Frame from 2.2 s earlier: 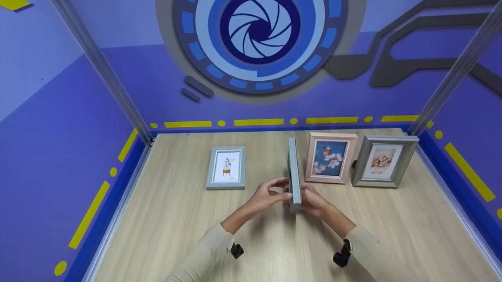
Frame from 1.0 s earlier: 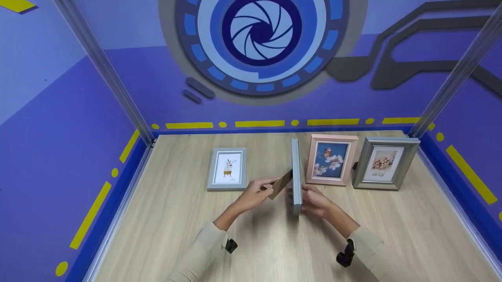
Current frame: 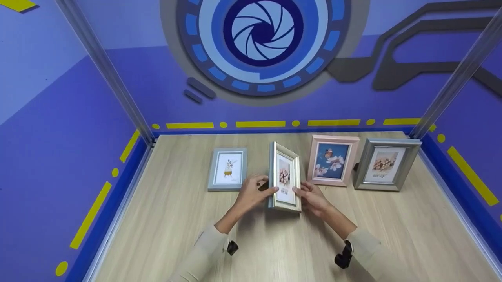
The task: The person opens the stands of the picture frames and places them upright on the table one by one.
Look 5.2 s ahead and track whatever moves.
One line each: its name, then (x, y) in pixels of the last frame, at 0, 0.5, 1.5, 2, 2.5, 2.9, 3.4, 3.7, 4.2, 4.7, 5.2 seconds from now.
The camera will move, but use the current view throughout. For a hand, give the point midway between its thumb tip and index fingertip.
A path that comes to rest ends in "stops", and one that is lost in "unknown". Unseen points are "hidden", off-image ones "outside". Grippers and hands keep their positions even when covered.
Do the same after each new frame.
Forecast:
gold picture frame with flower bouquet print: (285, 178) (281, 173) (279, 156) (278, 153) stops
left hand: (277, 187) (266, 185) (262, 173) (263, 171) (262, 171) (246, 173) (215, 182) (214, 182) (215, 182) (212, 185) (211, 192)
right hand: (296, 188) (301, 182) (299, 170) (299, 170) (299, 173) (300, 187) (268, 201) (250, 197) (244, 194) (247, 193) (250, 193)

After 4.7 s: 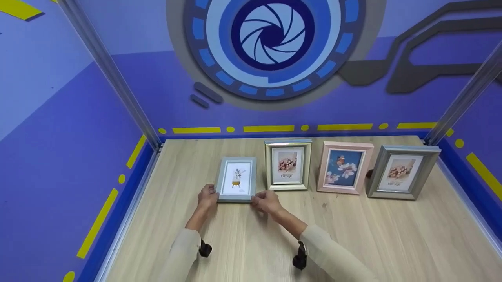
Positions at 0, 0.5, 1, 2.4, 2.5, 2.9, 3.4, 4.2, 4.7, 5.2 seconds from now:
light blue picture frame with potted plant print: (236, 179) (235, 185) (235, 184) (298, 187) (301, 188) (306, 192) (306, 192) (308, 191) (306, 190) (312, 195)
left hand: (219, 192) (218, 200) (223, 208) (281, 213) (285, 213) (297, 217) (303, 219) (304, 215) (299, 212) (289, 208)
right hand: (256, 201) (258, 201) (262, 205) (312, 199) (314, 197) (313, 197) (307, 201) (303, 205) (306, 202) (309, 206)

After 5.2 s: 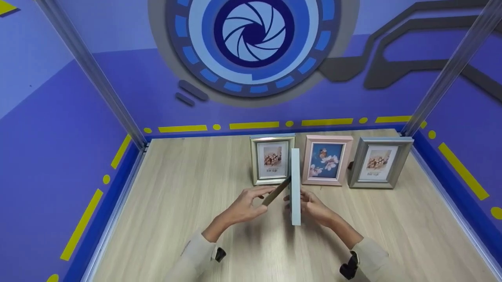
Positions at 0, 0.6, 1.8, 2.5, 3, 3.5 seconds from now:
light blue picture frame with potted plant print: (296, 186) (288, 187) (255, 182) (227, 178) (223, 172) (223, 170)
left hand: (274, 199) (273, 196) (241, 194) (217, 189) (211, 183) (211, 183)
right hand: (294, 198) (297, 192) (277, 189) (255, 185) (247, 180) (246, 180)

